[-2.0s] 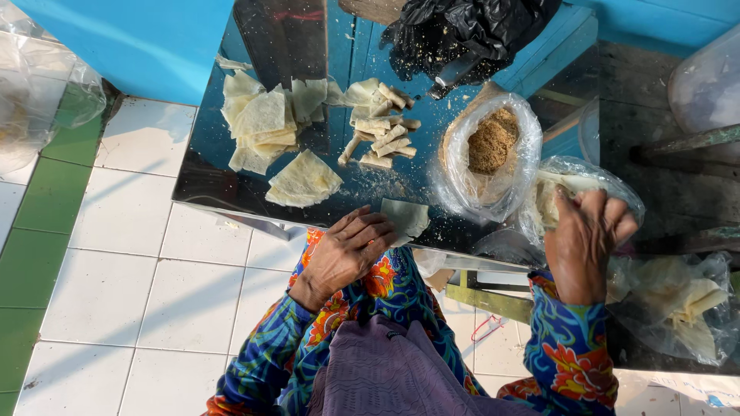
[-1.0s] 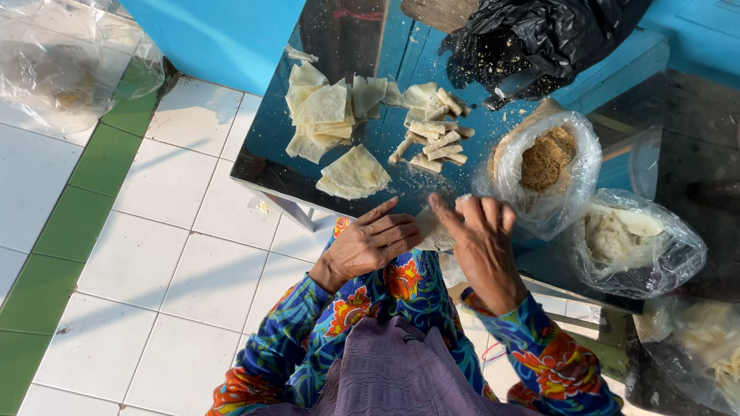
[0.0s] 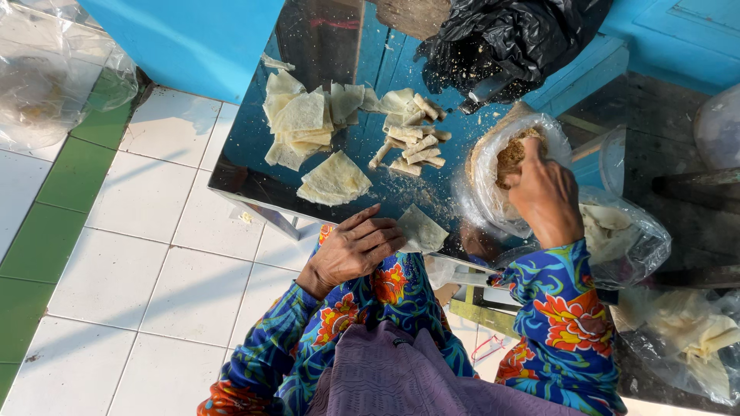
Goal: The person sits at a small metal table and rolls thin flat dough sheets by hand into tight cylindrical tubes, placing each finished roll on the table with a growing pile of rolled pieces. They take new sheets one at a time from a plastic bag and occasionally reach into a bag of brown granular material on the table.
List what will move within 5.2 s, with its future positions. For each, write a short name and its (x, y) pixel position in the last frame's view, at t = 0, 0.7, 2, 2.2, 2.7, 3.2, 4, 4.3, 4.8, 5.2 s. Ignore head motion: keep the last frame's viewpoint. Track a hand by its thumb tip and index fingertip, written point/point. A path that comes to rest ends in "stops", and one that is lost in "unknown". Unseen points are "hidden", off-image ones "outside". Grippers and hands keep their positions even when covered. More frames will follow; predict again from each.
left hand: (386, 251)/(405, 240) (389, 251)/(404, 240) (403, 258)/(424, 236) (412, 261)/(417, 230) (403, 257)/(400, 240) (384, 256)/(399, 239) (404, 262)/(419, 240) (404, 254)/(420, 233) (406, 252)/(412, 232) (408, 226)/(411, 219)
right hand: (514, 178)/(528, 152) (442, 224)/(450, 193) (444, 237)/(446, 197) (440, 243)/(443, 200) (443, 246)/(448, 207) (429, 250)/(429, 206) (432, 250)/(436, 212) (430, 249)/(424, 210) (433, 236)/(424, 197) (430, 226)/(419, 175)

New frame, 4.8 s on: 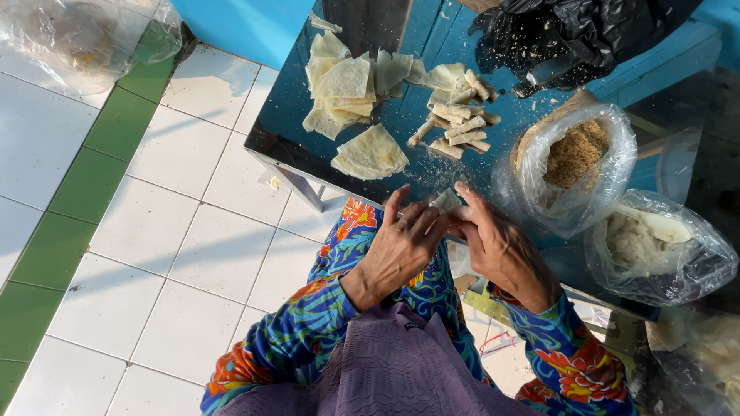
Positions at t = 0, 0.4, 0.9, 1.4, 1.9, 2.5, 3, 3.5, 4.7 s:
thin dough sheet: (446, 205) (446, 204) (447, 204) hidden hidden hidden hidden (440, 187) (440, 135)
thin dough sheet: (370, 153) (370, 153) (370, 153) (370, 153) (370, 153) (370, 153) (370, 153) (377, 152) (447, 207)
left hand: (432, 237)/(442, 217) (437, 211)/(441, 205) (429, 224)/(437, 211) (437, 203)/(433, 198) (431, 215)/(434, 199) (425, 216)/(431, 199) (428, 225)/(433, 196) (367, 166)/(360, 142) (419, 231)/(441, 210)
right hand: (463, 225)/(460, 183) (461, 214)/(457, 160) (453, 226)/(459, 189) (459, 211)/(459, 166) (457, 210)/(464, 170) (458, 214)/(461, 177) (465, 231)/(461, 191) (449, 192)/(460, 137) (539, 229)/(550, 185)

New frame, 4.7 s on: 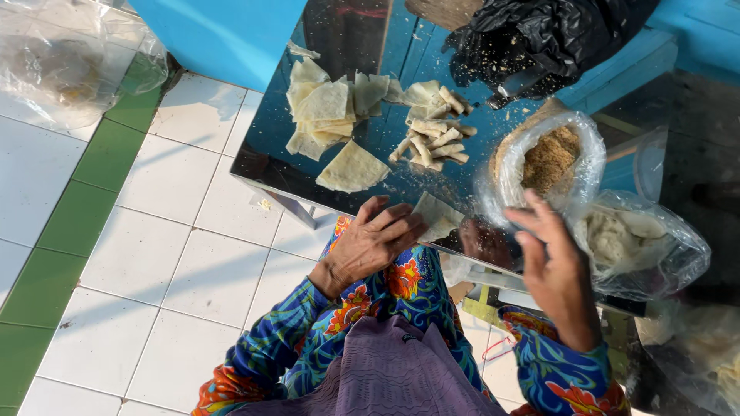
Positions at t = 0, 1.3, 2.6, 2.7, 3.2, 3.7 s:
right hand: (524, 233)/(530, 190) (554, 248)/(528, 228) (474, 225)/(447, 195) (472, 232)/(438, 201) (559, 175)/(556, 144) (545, 172)/(565, 136)

